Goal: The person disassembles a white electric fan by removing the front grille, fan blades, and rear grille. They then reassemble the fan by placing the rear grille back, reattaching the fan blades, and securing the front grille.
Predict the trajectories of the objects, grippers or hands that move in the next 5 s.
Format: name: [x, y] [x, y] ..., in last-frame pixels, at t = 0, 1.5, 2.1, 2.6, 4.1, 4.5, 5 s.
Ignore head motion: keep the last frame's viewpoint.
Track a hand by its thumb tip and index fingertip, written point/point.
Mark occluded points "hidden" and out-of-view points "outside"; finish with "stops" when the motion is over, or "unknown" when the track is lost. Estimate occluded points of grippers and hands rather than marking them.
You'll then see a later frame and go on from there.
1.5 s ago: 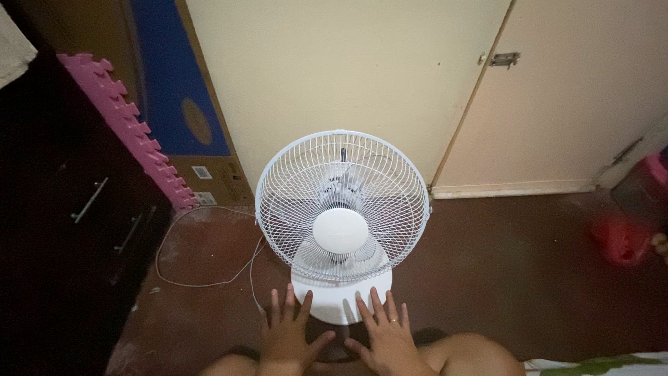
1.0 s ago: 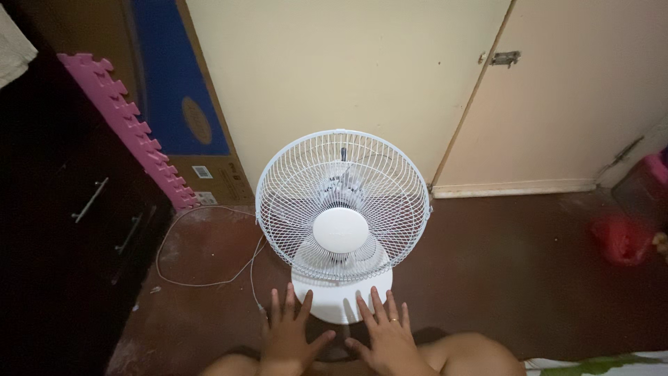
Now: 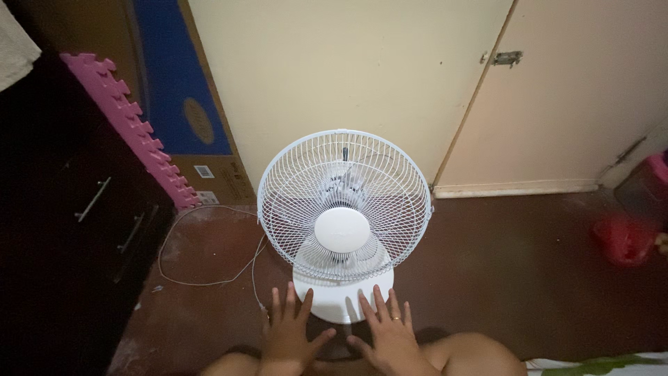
left hand: [334, 334]/[308, 293] [275, 215]/[265, 208] [277, 214]/[267, 206] [262, 221]/[256, 195] [352, 271]/[338, 270] [351, 272]/[343, 270] [333, 278]/[329, 276]
right hand: [349, 341]/[363, 297] [424, 193]/[413, 205] [432, 199]/[420, 199] stops

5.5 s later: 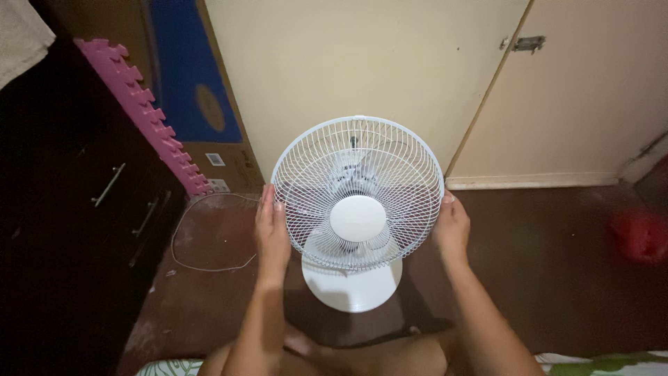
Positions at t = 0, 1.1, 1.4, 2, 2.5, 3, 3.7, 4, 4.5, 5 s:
white front fan grille: [358, 203] [367, 238] [377, 298] [403, 311] [430, 289] [438, 262] [439, 282] stops
left hand: [277, 203]/[270, 186] [264, 249]/[249, 219] [247, 291]/[257, 265] [314, 327]/[300, 302] [363, 318]/[362, 286] [298, 292]/[307, 287] [293, 285]/[304, 282] [290, 261]/[294, 260] [298, 241]/[295, 228] [297, 235]/[286, 221]
right hand: [448, 195]/[438, 191] [480, 245]/[466, 231] [503, 291]/[463, 271] [476, 294]/[464, 301] [496, 285]/[489, 296] [504, 288]/[499, 293] [480, 310]/[476, 311] [482, 310]/[476, 319] [479, 264]/[491, 271] [349, 221]/[364, 200]

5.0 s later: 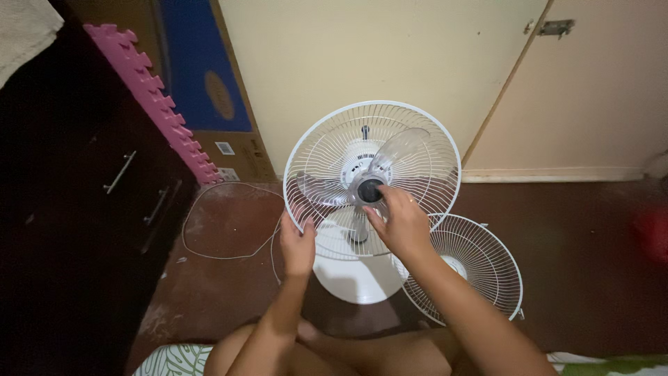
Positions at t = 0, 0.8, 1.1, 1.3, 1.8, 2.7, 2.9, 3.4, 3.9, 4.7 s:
left hand: [311, 222]/[300, 208] [305, 190]/[303, 196] stops
right hand: [366, 209]/[381, 188] [362, 203]/[381, 195] [359, 196]/[380, 198] [360, 199]/[379, 196] [368, 204]/[382, 193] [379, 212]/[369, 190] [373, 206]/[375, 190] [360, 198]/[384, 194] [375, 207]/[371, 189] [373, 212]/[371, 190]

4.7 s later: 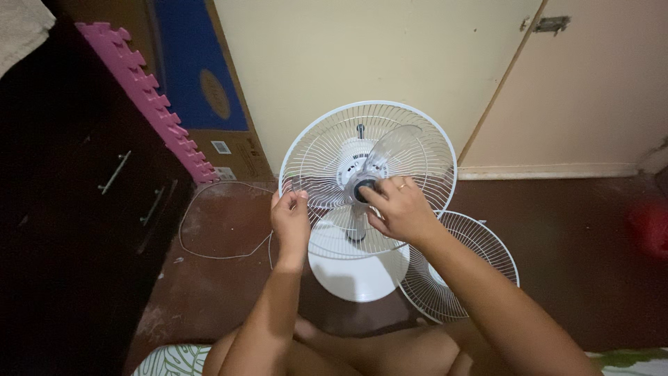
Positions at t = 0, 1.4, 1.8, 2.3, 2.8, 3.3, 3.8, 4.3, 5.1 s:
black round blade cap: [365, 190] [366, 189] [366, 191] [366, 191] [367, 190] [366, 190] [367, 192] [361, 216] [366, 272]
right hand: [369, 211]/[366, 189] [364, 203]/[377, 188] [358, 204]/[380, 186] [366, 204]/[375, 188] [357, 203]/[379, 188] [371, 206]/[369, 187] [362, 203]/[382, 200] [357, 227]/[376, 221] [371, 274]/[368, 268]

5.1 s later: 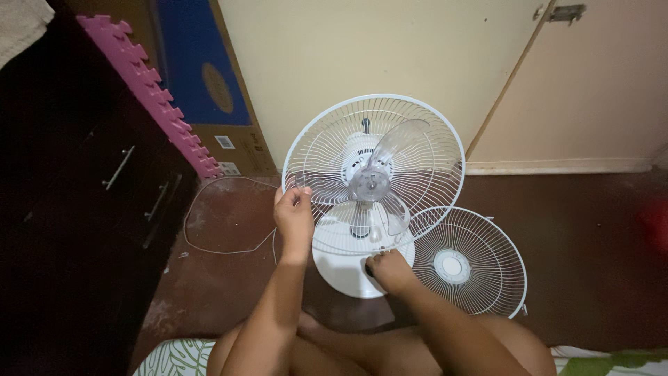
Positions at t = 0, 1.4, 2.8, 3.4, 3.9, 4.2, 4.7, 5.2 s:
clear plastic fan blades: [368, 184] [368, 184] [368, 184] [374, 183] [375, 184] [375, 187] [377, 195] [381, 206]
black round blade cap: [372, 267] [381, 272] [388, 275] stops
left hand: [308, 189]/[307, 197] [307, 188]/[306, 198] [305, 186]/[296, 179] [372, 193]/[368, 165] [373, 194]/[372, 169] [374, 194]/[373, 173] [377, 197]/[378, 178] [381, 208]/[383, 182]
right hand: [377, 270]/[373, 264] [384, 287]/[384, 273] [451, 161]/[448, 156] [453, 160]/[451, 154] [453, 162]/[450, 158] stops

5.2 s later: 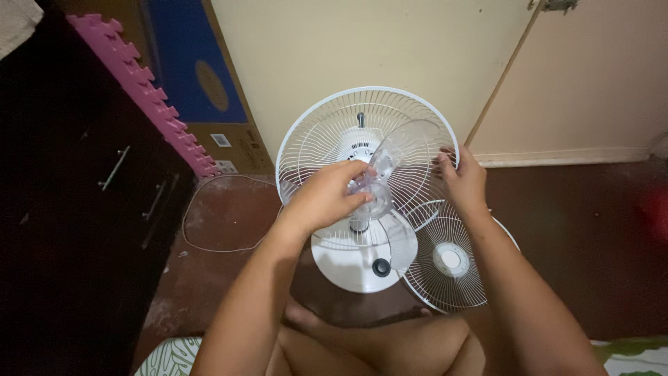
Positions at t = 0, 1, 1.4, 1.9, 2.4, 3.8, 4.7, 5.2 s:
clear plastic fan blades: [371, 196] [367, 202] [365, 199] [354, 200] [313, 206] [276, 246] [301, 253] [302, 259]
left hand: [371, 199]/[373, 172] [362, 203]/[350, 170] [346, 235]/[342, 225] [343, 222]/[343, 211] [299, 230]/[303, 219] [271, 248]/[277, 252] [292, 257]/[298, 260] [289, 258]/[298, 260]
right hand: [441, 155]/[440, 147] [402, 231]/[400, 227] [398, 227]/[396, 224] [402, 224]/[399, 218] [450, 157]/[456, 159] stops

